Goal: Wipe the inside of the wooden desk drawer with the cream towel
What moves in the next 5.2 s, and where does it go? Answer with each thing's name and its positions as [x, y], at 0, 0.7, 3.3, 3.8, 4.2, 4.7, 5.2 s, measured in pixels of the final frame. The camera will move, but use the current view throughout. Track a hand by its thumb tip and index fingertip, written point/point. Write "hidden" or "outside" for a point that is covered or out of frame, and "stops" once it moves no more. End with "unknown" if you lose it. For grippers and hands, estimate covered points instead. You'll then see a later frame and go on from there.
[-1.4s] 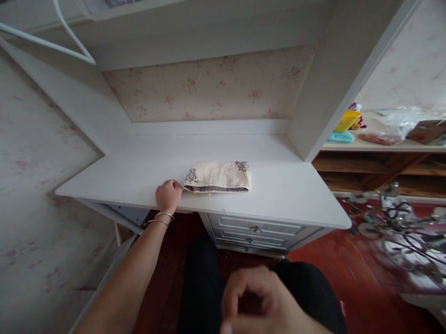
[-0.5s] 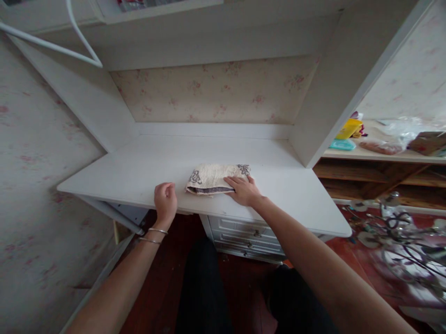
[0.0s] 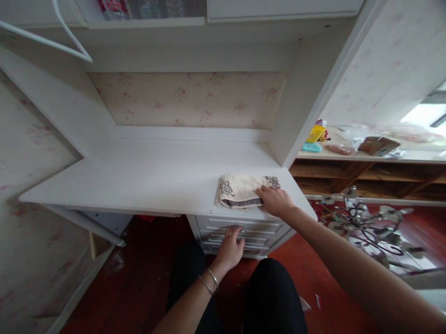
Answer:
cream patterned towel: [248, 190] [259, 196] [230, 251] [230, 238] [252, 239] [266, 258] [269, 300]
wooden drawer with white front: [241, 226] [243, 227] [251, 279] [251, 279] [251, 281] stops
right hand: [263, 200]/[257, 195] [247, 220]/[249, 192] [223, 270]/[208, 247] [217, 252]/[203, 230] [249, 248]/[225, 232] [269, 271]/[247, 255] [271, 326]/[260, 320]

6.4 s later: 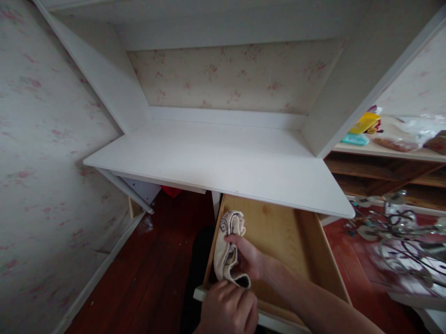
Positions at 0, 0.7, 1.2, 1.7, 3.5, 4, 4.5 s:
cream patterned towel: [242, 243] [231, 217] [252, 208] [286, 220] [320, 302] [257, 283] hidden
left hand: [249, 297]/[251, 307] [248, 293]/[251, 306] [249, 293]/[251, 302] [251, 294]/[252, 305] [252, 298]/[256, 301] [233, 302]/[245, 305] [221, 281]/[228, 284]

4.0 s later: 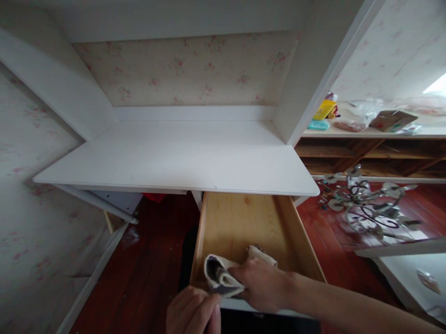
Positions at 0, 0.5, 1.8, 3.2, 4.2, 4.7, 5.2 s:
cream patterned towel: [238, 273] hidden [213, 261] [309, 265] [285, 209] [284, 209] [306, 270]
left hand: [211, 298]/[222, 298] [201, 280]/[208, 281] [170, 282]/[178, 279] [216, 274]/[222, 272] [214, 274]/[213, 288] [214, 273]/[213, 287] [219, 266]/[218, 278]

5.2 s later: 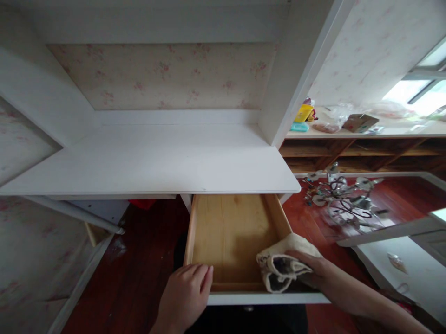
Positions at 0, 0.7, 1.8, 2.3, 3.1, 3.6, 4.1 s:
cream patterned towel: [289, 262] [346, 258] [270, 232] [262, 214] [278, 222] [259, 214] [271, 208]
wooden drawer with white front: [240, 244] [240, 227] [234, 203] stops
left hand: [208, 268]/[208, 280] [207, 234]/[205, 244] [217, 195]/[220, 183] [190, 173]/[191, 169] stops
right hand: [296, 272]/[282, 258] [374, 251]/[333, 227] [274, 227]/[267, 220] [252, 205]/[254, 204] [264, 220]/[269, 213] [255, 206]/[256, 201] [267, 201]/[270, 193]

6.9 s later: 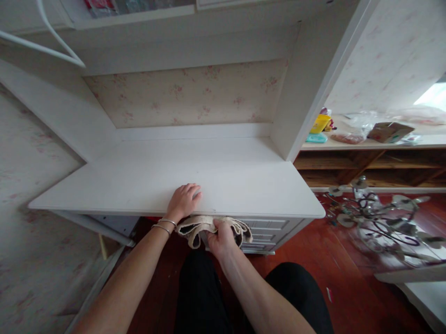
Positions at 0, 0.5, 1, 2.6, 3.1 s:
cream patterned towel: [213, 229] [251, 231] [289, 234] hidden [310, 243]

